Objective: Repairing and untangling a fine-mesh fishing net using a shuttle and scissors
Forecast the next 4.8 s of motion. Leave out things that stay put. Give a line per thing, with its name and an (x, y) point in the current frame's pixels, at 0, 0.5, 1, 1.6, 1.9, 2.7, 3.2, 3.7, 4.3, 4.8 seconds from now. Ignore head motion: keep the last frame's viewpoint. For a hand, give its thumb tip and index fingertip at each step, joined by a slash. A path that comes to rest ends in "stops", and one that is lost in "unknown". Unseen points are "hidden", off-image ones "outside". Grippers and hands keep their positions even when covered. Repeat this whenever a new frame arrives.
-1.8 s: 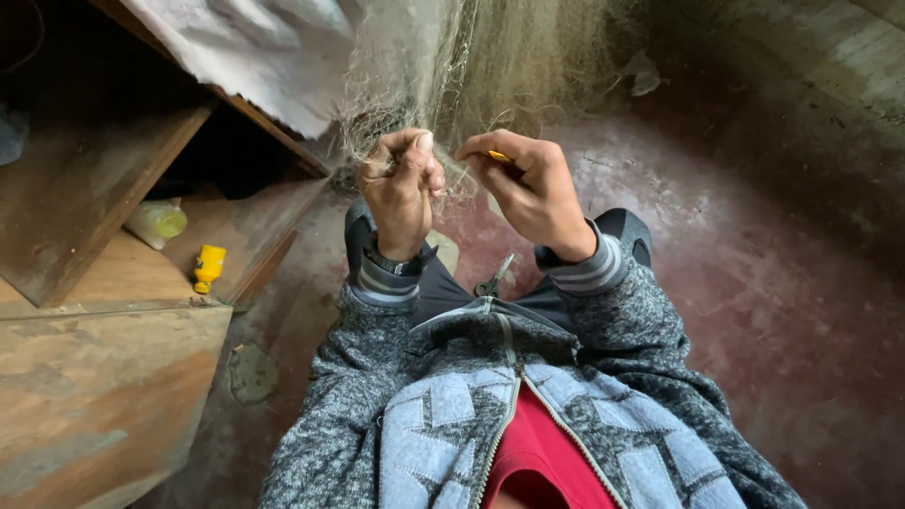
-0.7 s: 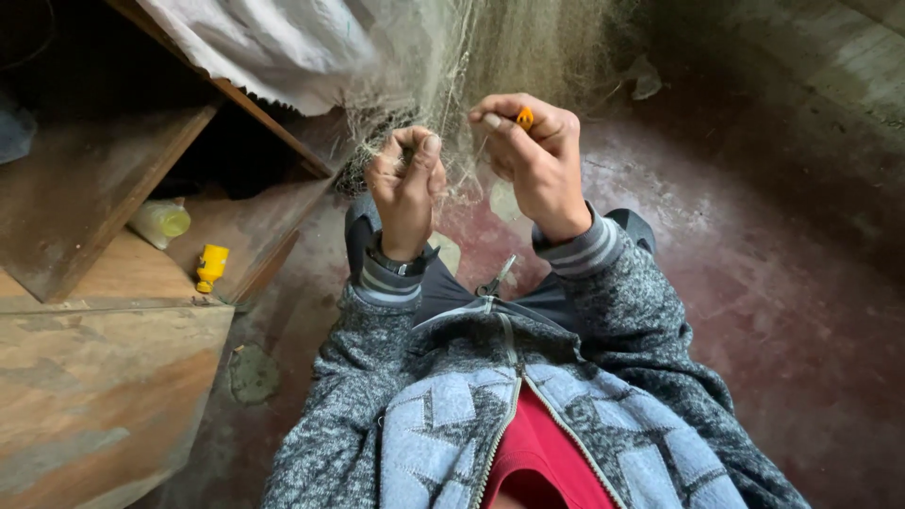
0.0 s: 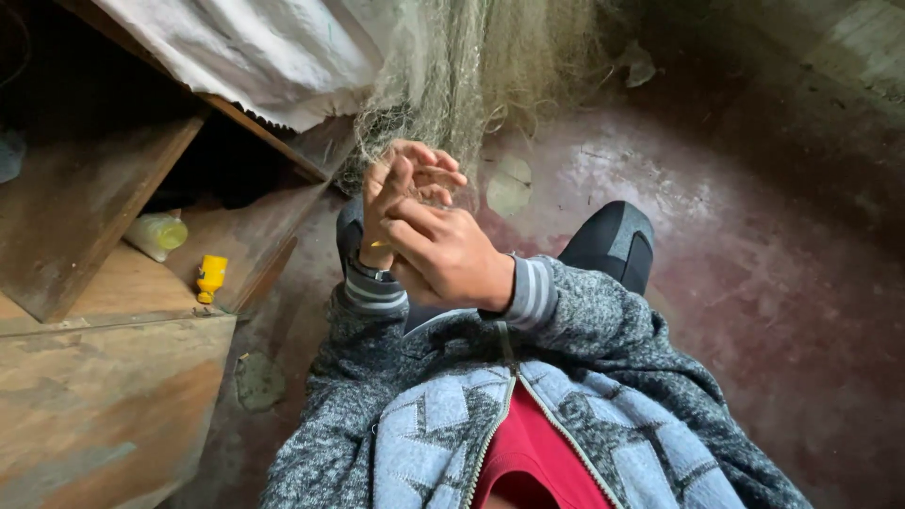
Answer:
yellow netting shuttle: (379, 245) (433, 199) (488, 153) (460, 146) (462, 149) (478, 159) (491, 161) (472, 121) (472, 96) (522, 100)
fine-mesh fishing net: (464, 73) (466, 76) (464, 77) (472, 79) (470, 78) (464, 69) (459, 73) (451, 70) (451, 56) (457, 64)
left hand: (402, 157)/(435, 165) (446, 176)/(446, 192) (416, 150)/(427, 160) (422, 154)/(432, 164) (420, 154)/(430, 164) (421, 151)/(433, 159) (417, 155)/(433, 146) (430, 148)/(438, 148) (410, 140)/(414, 137) (381, 125)/(389, 124)
right hand: (399, 250)/(388, 244) (344, 279)/(354, 270) (487, 168)/(479, 149) (471, 149)/(462, 141) (471, 151)/(463, 143) (480, 156)/(479, 160) (466, 169)/(457, 161) (477, 110)/(459, 112) (446, 93)/(440, 84) (488, 90)/(485, 106)

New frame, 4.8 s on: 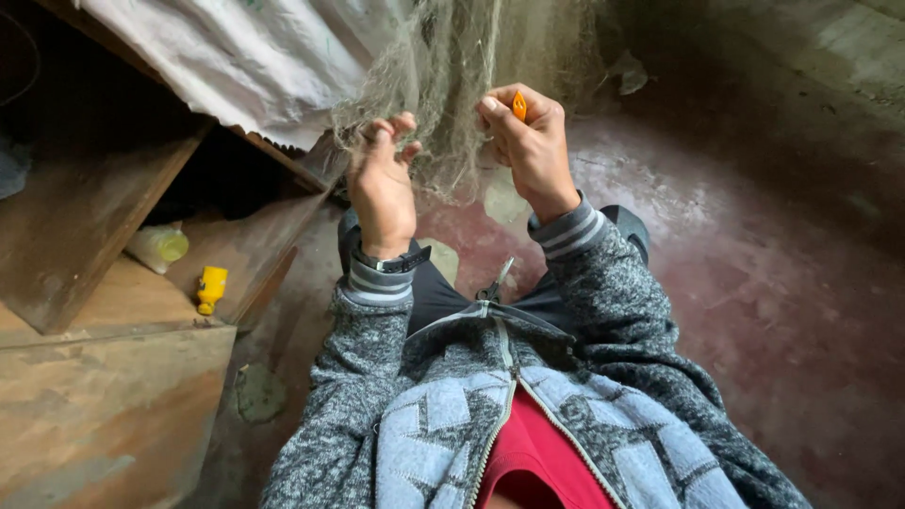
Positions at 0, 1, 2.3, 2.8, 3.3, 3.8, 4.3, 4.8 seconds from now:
yellow netting shuttle: (519, 109) (520, 107) (466, 103) (502, 110) (470, 104) (481, 100) (502, 94) (478, 122)
fine-mesh fishing net: (455, 76) (473, 58) (468, 59) (478, 59) (490, 60) (497, 52) (512, 45) (506, 46)
left hand: (383, 136)/(390, 135) (399, 106)/(410, 107) (395, 136)/(406, 137) (404, 135)/(415, 135) (410, 137)/(424, 134) (407, 139)/(421, 136) (426, 149)/(431, 146) (428, 156)/(443, 141)
right hand: (486, 100)/(483, 115) (493, 100)/(497, 114) (463, 98)/(459, 97) (500, 100)/(497, 95) (476, 110)/(468, 99) (483, 105)/(480, 97) (505, 98)/(508, 68) (484, 130)/(469, 125)

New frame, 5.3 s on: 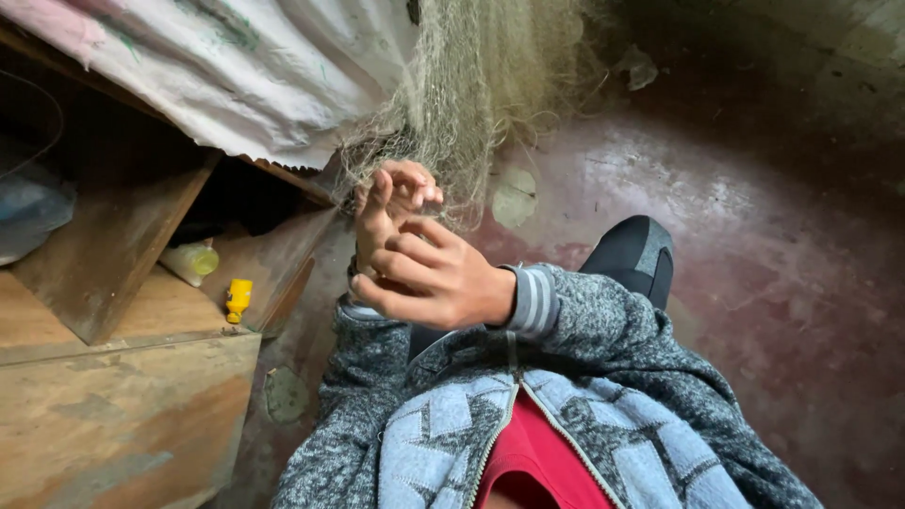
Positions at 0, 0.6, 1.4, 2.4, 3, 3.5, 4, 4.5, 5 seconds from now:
yellow netting shuttle: (439, 149) (458, 155) (423, 149) (508, 110) (454, 178) (435, 189) (427, 199) stops
fine-mesh fishing net: (464, 85) (456, 86) (441, 82) (435, 80) (437, 85) (429, 89) (425, 90) (423, 90) (431, 85)
left hand: (377, 174)/(419, 186) (399, 174)/(409, 174) (387, 172)/(401, 174) (377, 165)/(391, 169) (373, 170)/(387, 176) (370, 176)/(383, 181) (371, 180)/(383, 187) (369, 182)/(383, 191) (379, 181)/(389, 187)
right hand: (370, 285)/(363, 285) (460, 160)/(444, 141) (430, 153)/(418, 142) (497, 125)/(493, 121) (435, 186)/(419, 176) (423, 199)/(408, 195) (421, 208)/(402, 205) (420, 214)/(401, 209) (428, 213)/(414, 211)

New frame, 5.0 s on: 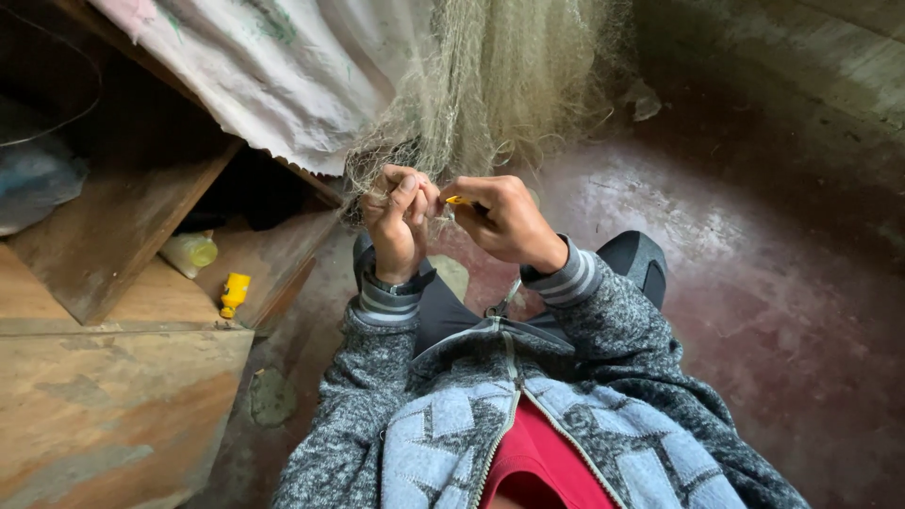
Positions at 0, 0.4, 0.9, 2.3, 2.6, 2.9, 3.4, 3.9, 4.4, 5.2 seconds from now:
yellow netting shuttle: (458, 201) (489, 187) (493, 182) (476, 147) (475, 153) (479, 155) (480, 158) (472, 156) (483, 151) (481, 142)
fine-mesh fishing net: (475, 91) (492, 83) (489, 85) (473, 95) (473, 95) (475, 96) (477, 94) (474, 92) (472, 94) (455, 100)
left hand: (415, 177)/(422, 184) (429, 170)/(417, 145) (451, 154)/(452, 149) (423, 161)/(432, 157) (423, 164)/(429, 163) (425, 167)/(432, 160) (421, 162)/(431, 159) (427, 157)/(433, 159) (440, 152)/(443, 157) (428, 161)/(437, 155)
right hand: (458, 212)/(446, 209) (484, 205)/(467, 197) (479, 192)/(477, 182) (463, 146)/(453, 141) (460, 152)/(455, 148) (467, 156)/(455, 148) (463, 155)/(452, 149) (459, 155)/(458, 144) (489, 149)/(489, 141) (465, 149)/(459, 150)

